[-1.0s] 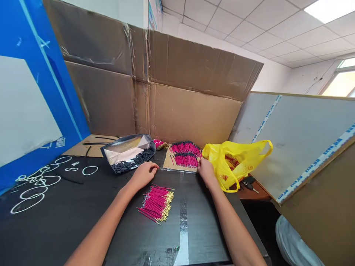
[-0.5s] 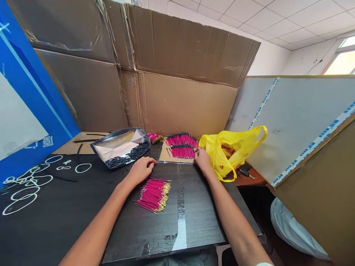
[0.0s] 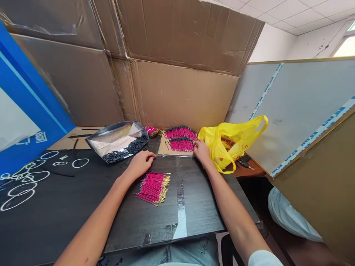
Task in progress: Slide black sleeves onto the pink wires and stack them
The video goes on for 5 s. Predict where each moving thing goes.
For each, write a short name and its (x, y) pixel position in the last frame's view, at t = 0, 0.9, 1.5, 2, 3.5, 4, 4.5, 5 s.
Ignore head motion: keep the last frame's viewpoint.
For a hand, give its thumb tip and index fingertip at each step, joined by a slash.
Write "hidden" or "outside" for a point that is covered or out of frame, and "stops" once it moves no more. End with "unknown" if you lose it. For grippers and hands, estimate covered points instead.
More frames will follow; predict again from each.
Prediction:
small bunch of pink wires: hidden hidden hidden (158, 177) hidden hidden (159, 173) (164, 169)
handful of black sleeves: hidden hidden hidden hidden (128, 155) (129, 153) (169, 170) (174, 169)
left hand: (153, 158)/(156, 159) (154, 158)/(157, 159) (156, 159)/(158, 160) (160, 179)/(161, 176) unknown
right hand: (196, 146)/(193, 146) (196, 146)/(193, 144) (196, 146)/(193, 144) (180, 150)/(178, 148) (126, 152)/(131, 149) (129, 150)/(130, 151) (167, 162)/(171, 167) (173, 171)/(175, 173)

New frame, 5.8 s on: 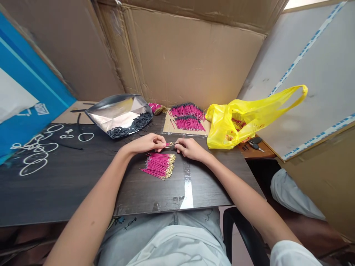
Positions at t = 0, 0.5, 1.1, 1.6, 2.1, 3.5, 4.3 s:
small bunch of pink wires: (168, 145) (167, 144) (168, 143) (167, 142) (167, 140) (171, 141) (173, 139)
left hand: (169, 148)/(163, 151) (170, 144)/(164, 149) (169, 145)/(163, 150) (169, 143)/(165, 148) (170, 141)/(165, 145) (174, 142)/(169, 146) (177, 141)/(172, 145)
right hand: (175, 146)/(176, 151) (174, 147)/(173, 149) (175, 143)/(175, 147) (175, 144)/(173, 145) (177, 144)/(173, 143) (174, 142)/(178, 147) (175, 142)/(174, 145)

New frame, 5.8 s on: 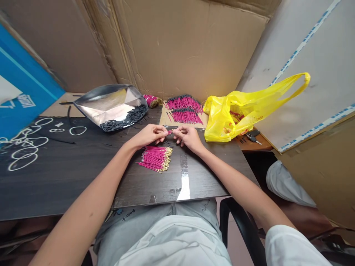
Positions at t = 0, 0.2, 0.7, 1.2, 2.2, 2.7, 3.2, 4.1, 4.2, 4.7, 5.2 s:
right hand: (172, 131)/(175, 133) (171, 132)/(175, 133) (174, 134)/(175, 133) (178, 138)/(177, 139) (177, 133)/(176, 126) (174, 134)/(176, 127) (173, 134)/(175, 129) (176, 141)/(175, 143) (176, 137)/(176, 139) (177, 135)/(176, 130) (176, 137)/(175, 131)

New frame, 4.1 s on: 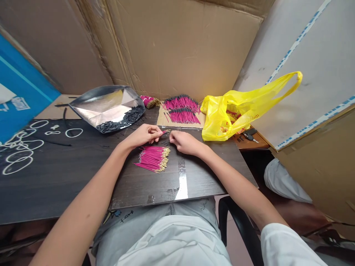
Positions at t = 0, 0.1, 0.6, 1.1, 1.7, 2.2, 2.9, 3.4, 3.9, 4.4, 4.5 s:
right hand: (173, 142)/(173, 144) (174, 138)/(174, 139) (174, 135)/(173, 131) (173, 138)/(172, 132) (173, 138)/(170, 132) (172, 135)/(171, 127) (168, 143)/(167, 143) (173, 143)/(169, 144) (176, 130)/(174, 128) stops

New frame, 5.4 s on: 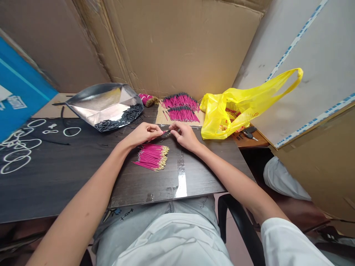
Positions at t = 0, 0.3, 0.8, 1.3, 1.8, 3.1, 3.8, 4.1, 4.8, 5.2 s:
left hand: (166, 134)/(161, 138) (166, 134)/(161, 138) (165, 134)/(162, 138) (167, 136)/(163, 140) (167, 134)/(163, 137) (169, 136)/(165, 140) (169, 137)/(164, 141) (169, 135)/(165, 139) (170, 133)/(165, 137) (171, 130)/(166, 133)

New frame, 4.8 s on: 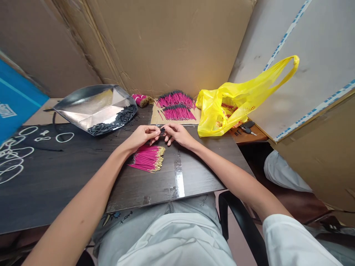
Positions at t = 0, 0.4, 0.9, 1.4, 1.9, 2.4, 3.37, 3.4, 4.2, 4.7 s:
small bunch of pink wires: (161, 131) (162, 129) (162, 130) (162, 130) (163, 132) (163, 129) (163, 124) stops
right hand: (162, 127)/(163, 130) (160, 131)/(166, 129) (164, 126)/(166, 127) (164, 125)/(163, 129) (164, 128)/(163, 129) (164, 127)/(165, 130) (162, 126)/(166, 127) (162, 126)/(166, 126) (167, 119)/(169, 125) (162, 127)/(165, 129)

